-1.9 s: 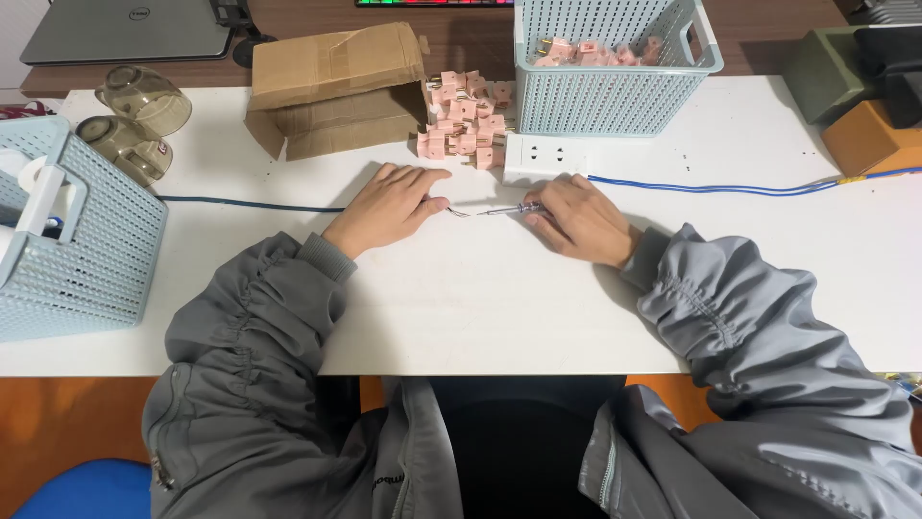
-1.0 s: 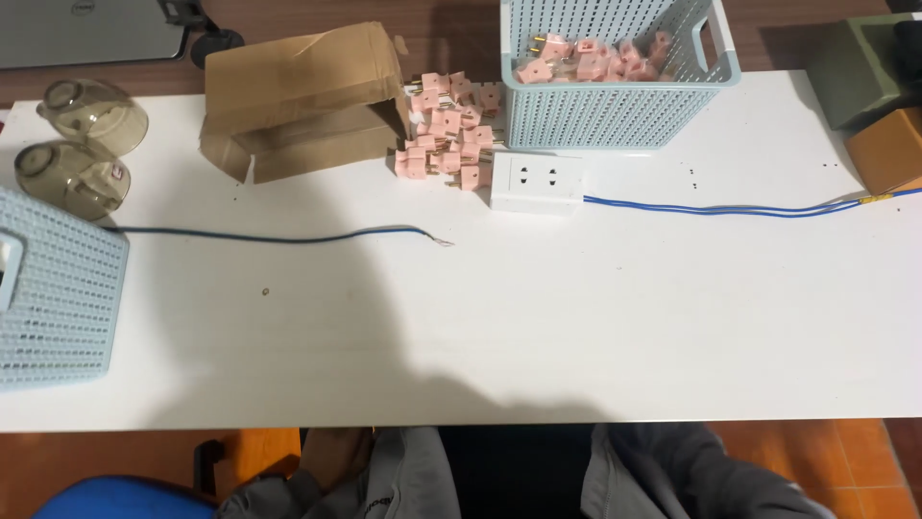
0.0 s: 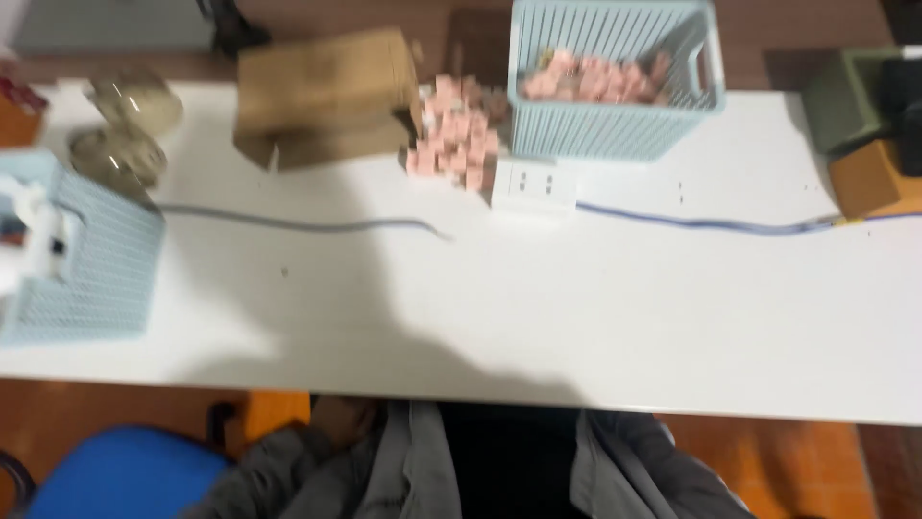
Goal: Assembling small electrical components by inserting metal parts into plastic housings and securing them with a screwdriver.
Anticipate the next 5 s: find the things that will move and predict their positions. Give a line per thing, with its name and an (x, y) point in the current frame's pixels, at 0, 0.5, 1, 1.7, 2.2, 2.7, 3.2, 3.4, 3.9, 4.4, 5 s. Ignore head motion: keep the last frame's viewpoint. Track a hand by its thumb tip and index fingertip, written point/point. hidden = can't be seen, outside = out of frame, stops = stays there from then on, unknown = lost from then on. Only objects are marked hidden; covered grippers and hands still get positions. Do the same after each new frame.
clear-handled tester screwdriver: hidden hidden (668, 489) (544, 264) (550, 258) (546, 256) (529, 235) (530, 229) (534, 257) (533, 260) (524, 267)
pink two-pin plug: (421, 160) (421, 160) (421, 160) (421, 160) (427, 195) (438, 223) (471, 279) (471, 280) (468, 272) (478, 279) (491, 281)
left hand: (377, 407)/(385, 379) (336, 487)/(375, 447) (411, 218)/(418, 194) (412, 216)/(412, 191) (424, 220)/(418, 199) (426, 234)/(428, 219) (454, 281)/(465, 273) (458, 283)/(466, 274) (462, 288)/(471, 266) (470, 300)/(467, 284) (488, 300)/(485, 286)
right hand: (588, 483)/(588, 496) (586, 429)/(586, 447) (677, 510)/outside (539, 278)/(532, 278) (541, 274)/(534, 272) (544, 271)/(533, 260) (533, 242)/(529, 223) (531, 239)/(536, 230) (531, 260)/(528, 236) (523, 264)/(526, 235) (513, 271)/(511, 246)

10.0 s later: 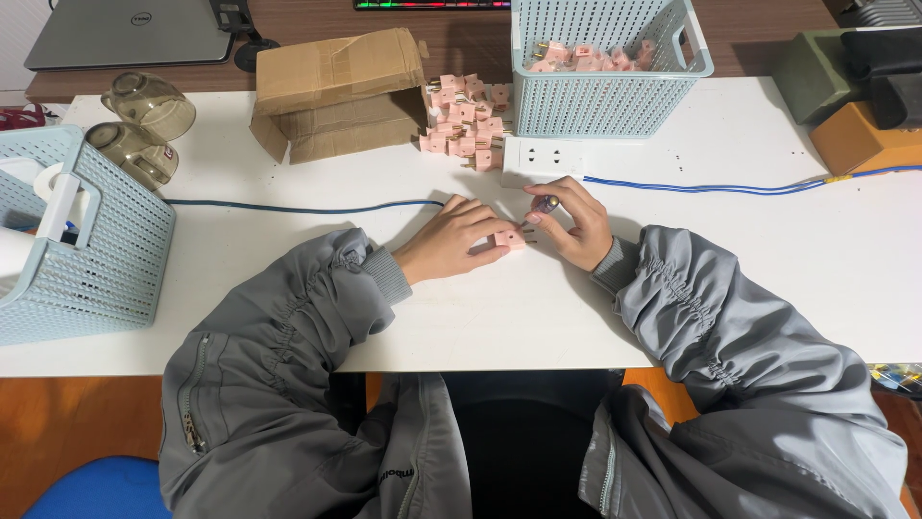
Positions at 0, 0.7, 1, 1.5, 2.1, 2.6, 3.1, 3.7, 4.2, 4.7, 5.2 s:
clear-handled tester screwdriver: (542, 206) (542, 207) (542, 205) (542, 205) (542, 207) (546, 204) (552, 199) (538, 209) (527, 216) (525, 213) (523, 221)
right hand: (532, 213)/(530, 188) (531, 213)/(530, 187) (532, 213)/(530, 187) (531, 213)/(530, 187) (532, 213)/(530, 188) (537, 209)/(537, 176) (545, 203)/(551, 164) (532, 215)/(535, 179) (524, 211)/(521, 196) (535, 204)/(518, 189) (525, 215)/(519, 203)

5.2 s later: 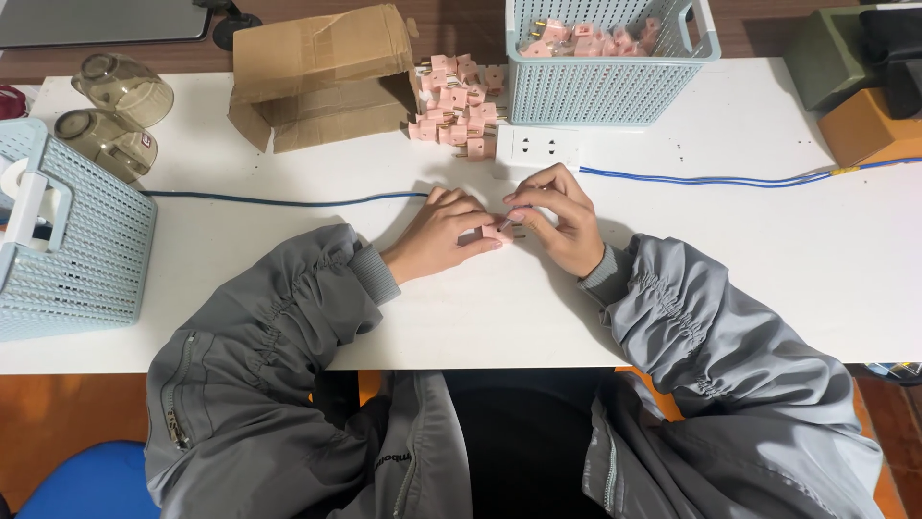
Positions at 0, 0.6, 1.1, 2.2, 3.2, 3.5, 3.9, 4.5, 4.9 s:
clear-handled tester screwdriver: (514, 215) (517, 211) (518, 207) (511, 206) (512, 209) (568, 172) (568, 167) (533, 203) (527, 205)
left hand: (500, 245)/(495, 226) (498, 247)/(494, 227) (499, 247)/(493, 228) (498, 246)/(492, 232) (500, 250)/(490, 232) (487, 223)/(501, 207) (488, 220)/(501, 195) (492, 237)/(498, 222) (496, 238)/(504, 219)
right hand: (516, 209)/(510, 196) (519, 207)/(508, 185) (523, 207)/(515, 180) (516, 206)/(505, 176) (515, 208)/(505, 188) (583, 172)/(586, 145) (564, 174)/(555, 146) (531, 209)/(531, 187) (518, 213)/(526, 193)

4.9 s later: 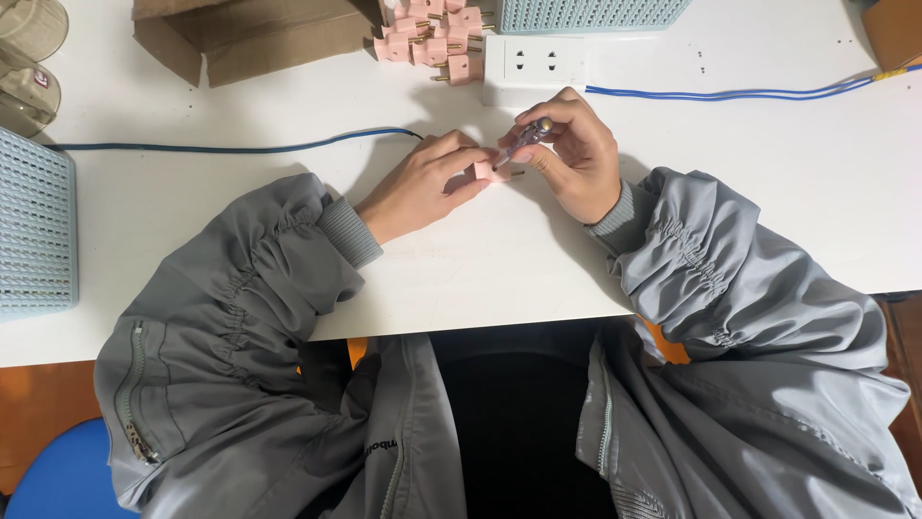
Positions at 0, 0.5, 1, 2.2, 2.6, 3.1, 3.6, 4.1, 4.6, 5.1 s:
clear-handled tester screwdriver: (526, 138) (524, 138) (509, 146) (560, 110) (606, 83) (541, 170) (534, 191) (521, 184) (483, 159) (532, 150)
pink two-pin plug: (493, 170) (492, 172) (492, 173) (493, 166) (486, 160) (466, 143) (430, 121) (425, 117) (425, 117) (452, 145)
left hand: (487, 181)/(496, 157) (486, 185)/(494, 161) (488, 185)/(492, 160) (485, 182)/(491, 156) (472, 149)/(488, 135) (443, 122)/(451, 106) (404, 101)/(409, 93) (399, 100)/(404, 91) (397, 97)/(404, 82) (430, 124)/(438, 115)
right hand: (515, 150)/(524, 123) (520, 150)/(528, 120) (518, 141)/(506, 103) (577, 109)/(589, 63) (577, 71)/(603, 20) (505, 161)/(505, 159) (498, 184)/(487, 176) (501, 171)/(475, 160) (454, 155)/(450, 144) (483, 157)/(486, 118)

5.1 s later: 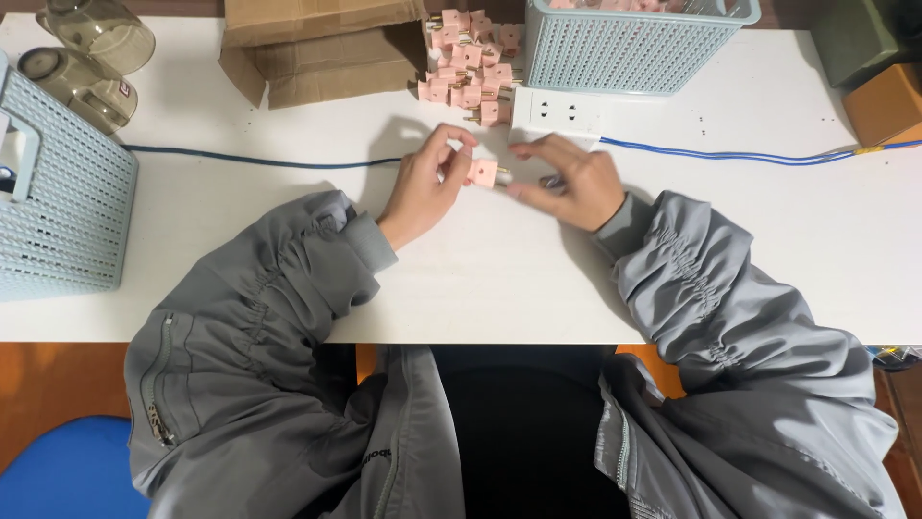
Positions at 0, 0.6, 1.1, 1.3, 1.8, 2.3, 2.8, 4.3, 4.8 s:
clear-handled tester screwdriver: (553, 183) (536, 201) (539, 203) (537, 201) (541, 203) (539, 204) (542, 203) (564, 148) (537, 164)
pink two-pin plug: (483, 173) (495, 193) (499, 201) (500, 202) (499, 202) (498, 203) (503, 202) (495, 206) (496, 208)
pink plug cover: hidden hidden hidden hidden hidden hidden (502, 194) (523, 178) (523, 178)
left hand: (465, 153)/(473, 145) (480, 177)/(488, 170) (499, 215)/(505, 188) (499, 219)/(503, 193) (495, 221)/(501, 191) (496, 223)/(504, 192) (496, 211)/(505, 181) (506, 220)/(501, 203) (506, 219)/(497, 207)
right hand: (510, 185)/(514, 153) (499, 213)/(507, 181) (508, 218)/(513, 190) (511, 222)/(514, 191) (510, 224)/(512, 191) (509, 223)/(512, 192) (508, 215)/(516, 190) (559, 154)/(549, 143) (541, 164)/(535, 128)

